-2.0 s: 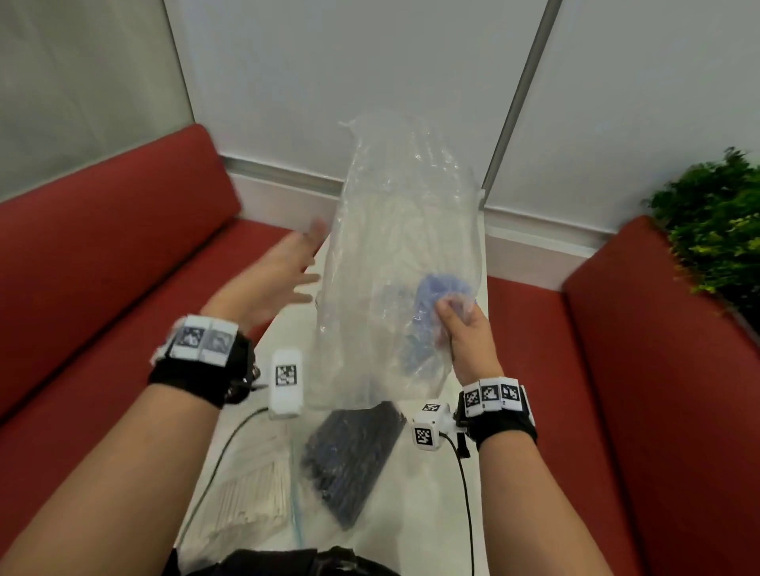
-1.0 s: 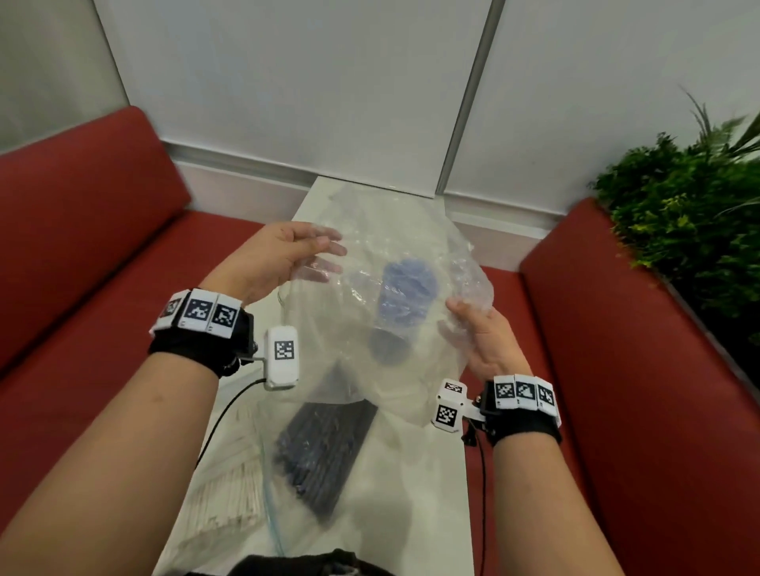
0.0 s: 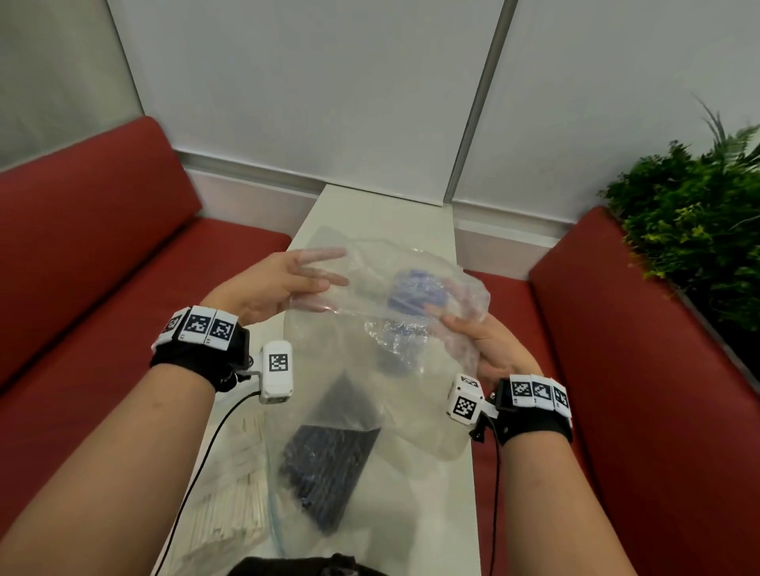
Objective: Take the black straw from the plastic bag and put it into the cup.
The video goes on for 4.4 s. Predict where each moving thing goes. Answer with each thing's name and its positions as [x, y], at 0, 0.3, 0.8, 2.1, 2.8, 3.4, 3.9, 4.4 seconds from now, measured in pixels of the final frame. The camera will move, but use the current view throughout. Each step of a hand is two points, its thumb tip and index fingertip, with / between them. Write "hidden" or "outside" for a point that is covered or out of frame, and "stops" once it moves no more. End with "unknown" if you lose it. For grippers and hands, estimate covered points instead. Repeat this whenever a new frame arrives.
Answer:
empty clear plastic bag: [382, 338] [383, 364] [357, 384] [464, 480] [387, 529] stops
zip bag of black straws: [328, 461] [328, 461] [328, 461] [328, 461] [328, 461] [321, 411] [316, 366] [337, 392]
left hand: [329, 286]/[344, 258] [297, 296]/[305, 298] [372, 309]/[380, 328] [416, 466]/[419, 468] [292, 422]/[236, 436] [290, 367]/[283, 373] [312, 319]/[331, 338] [361, 343]/[357, 346]
right hand: [442, 316]/[434, 288] [455, 354]/[464, 358] [375, 367]/[376, 347] [415, 460]/[431, 423] [387, 493]/[402, 451] [386, 477]/[401, 443] [347, 334]/[342, 331] [362, 327]/[359, 342]

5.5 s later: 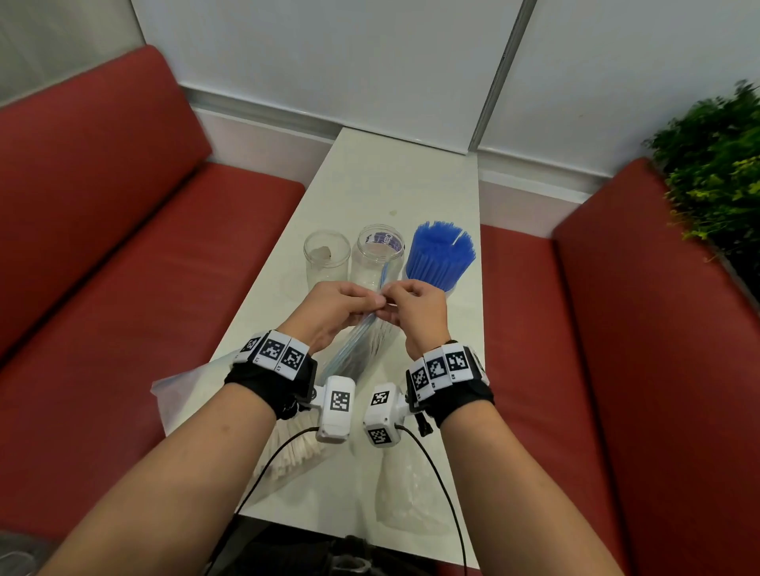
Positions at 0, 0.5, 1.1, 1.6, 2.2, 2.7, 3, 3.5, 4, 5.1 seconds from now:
zip bag of black straws: [362, 342] [347, 314] [355, 328] [365, 325] [350, 307] [341, 344] [345, 340] [332, 327] [333, 322] [347, 314]
bunch of black straws: hidden hidden hidden hidden hidden hidden hidden hidden [350, 311] [398, 194]
left hand: [382, 303]/[379, 301] [314, 269]/[317, 269] [352, 299]/[343, 315] [359, 281]/[359, 296] [332, 285]/[342, 302] [310, 324]/[319, 318] [327, 321]/[329, 321] [312, 301]/[320, 305] [311, 299]/[323, 306] [315, 288]/[326, 298]
right hand: [387, 293]/[384, 294] [417, 281]/[406, 293] [392, 304]/[382, 296] [397, 278]/[375, 298] [387, 307]/[401, 255] [353, 361]/[362, 321] [355, 351]/[364, 321] [346, 341]/[354, 329] [350, 319]/[343, 310] [387, 180]/[386, 178]

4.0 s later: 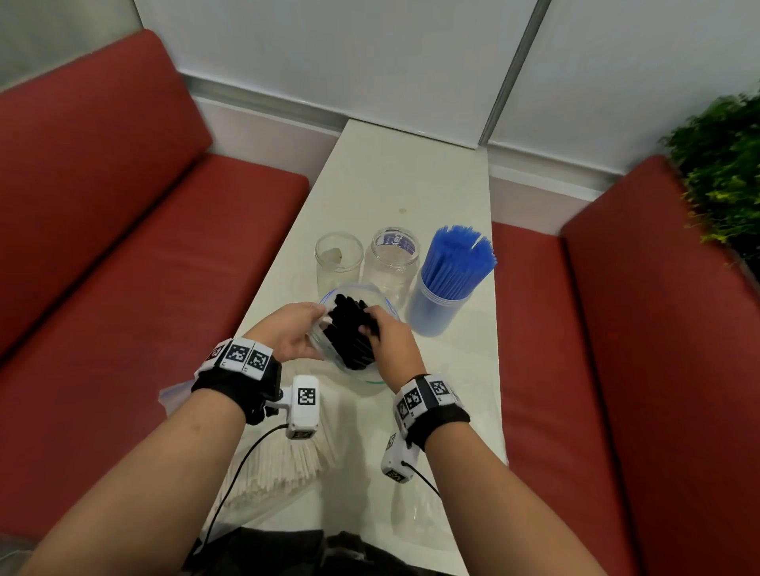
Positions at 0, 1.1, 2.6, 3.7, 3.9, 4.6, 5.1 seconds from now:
zip bag of black straws: [351, 335] [367, 328] [359, 339] [362, 332] [363, 334] [357, 336] [353, 336]
bunch of black straws: [366, 321] [419, 198] [391, 265] hidden hidden hidden hidden
bunch of black straws: hidden hidden [382, 325] [410, 217] [386, 248] hidden hidden
right hand: [367, 330]/[360, 320] [408, 184]/[407, 182] [373, 336]/[375, 323] [407, 199]/[413, 192] [392, 242]/[400, 229] [375, 350]/[368, 324] [367, 334]/[365, 321]

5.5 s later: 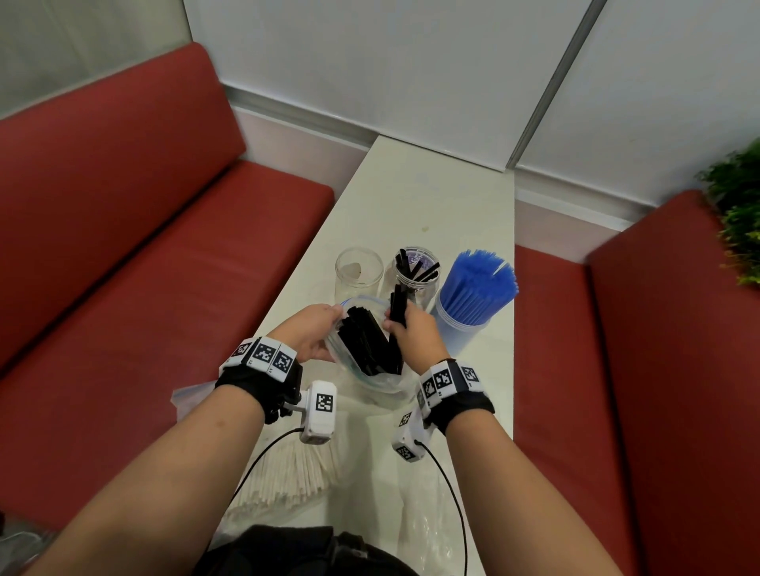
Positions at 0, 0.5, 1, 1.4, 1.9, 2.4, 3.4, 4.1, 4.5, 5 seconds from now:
bunch of black straws: [397, 321] [466, 179] [423, 257] hidden hidden hidden hidden hidden hidden hidden
bunch of black straws: hidden hidden hidden hidden hidden [379, 351] [446, 209] hidden hidden hidden
left hand: [340, 309]/[352, 322] [343, 308]/[357, 320] [345, 306]/[356, 319] [347, 307]/[359, 321] [347, 309]/[360, 321] [349, 310]/[362, 324] [342, 306]/[355, 318] [341, 305]/[354, 316] [343, 297]/[356, 313] [350, 301]/[369, 318]
right hand: [387, 324]/[388, 317] [458, 169]/[460, 161] [418, 245]/[427, 233] [391, 278]/[409, 255] [387, 360]/[381, 336] [377, 366]/[374, 348] [441, 199]/[450, 190] [405, 251]/[418, 227] [389, 290]/[376, 291] [378, 352]/[383, 341]

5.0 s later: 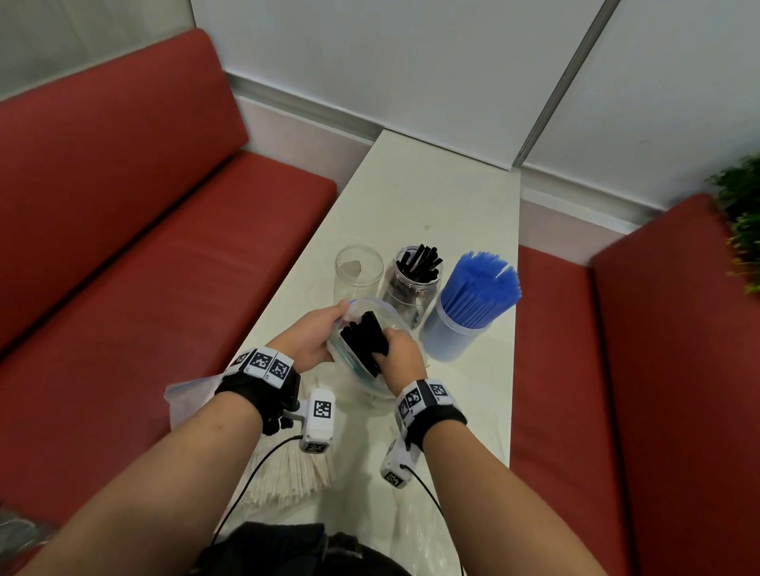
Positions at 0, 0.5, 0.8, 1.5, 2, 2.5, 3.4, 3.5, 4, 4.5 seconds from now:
zip bag of black straws: [366, 347] [373, 352] [379, 356] [374, 351] [375, 351] [373, 354] [381, 358] [380, 356] [377, 352] [375, 352]
bunch of black straws: [375, 335] [392, 333] [441, 237] [428, 252] hidden hidden hidden hidden hidden hidden
bunch of black straws: hidden hidden hidden hidden hidden [381, 345] [456, 186] [450, 201] [422, 259] hidden
right hand: [376, 354]/[381, 342] [385, 341]/[385, 332] [433, 222]/[436, 214] [428, 234]/[445, 217] [411, 257]/[406, 240] [383, 358]/[379, 348] [455, 174]/[458, 164] [452, 187]/[455, 179] [422, 246]/[428, 233] [388, 273]/[400, 249]

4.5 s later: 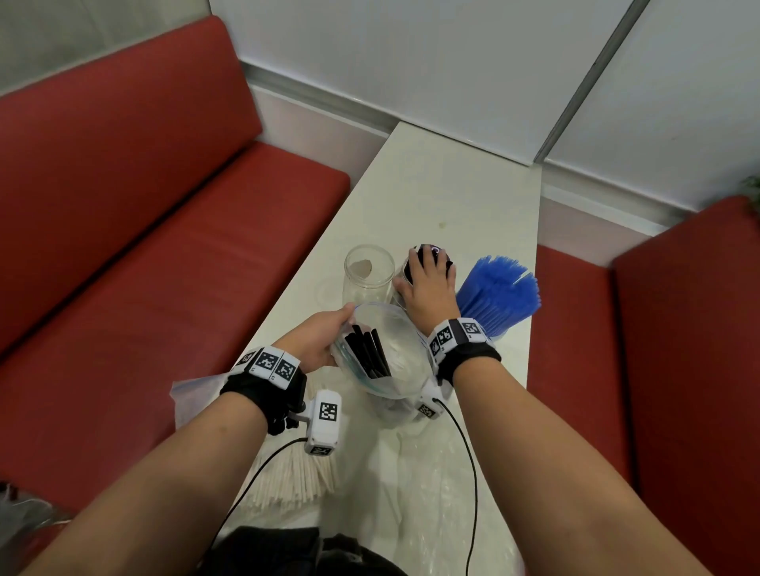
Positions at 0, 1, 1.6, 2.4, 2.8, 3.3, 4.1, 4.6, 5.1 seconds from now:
bunch of black straws: hidden [389, 346] [458, 214] hidden hidden hidden hidden hidden hidden
bunch of black straws: hidden hidden hidden hidden hidden [370, 352] [412, 316] [444, 252] hidden
left hand: [353, 304]/[369, 325] [357, 300]/[377, 317] [348, 306]/[367, 325] [348, 301]/[364, 320] [360, 303]/[369, 321] [358, 299]/[360, 309] [356, 307]/[360, 321] stops
right hand: [400, 276]/[413, 251] [382, 350]/[382, 341] [466, 198]/[469, 188] [406, 287]/[414, 263] [390, 316]/[376, 311] [363, 363]/[361, 336] [408, 295]/[410, 287] [442, 239]/[443, 231] [437, 242]/[435, 214]

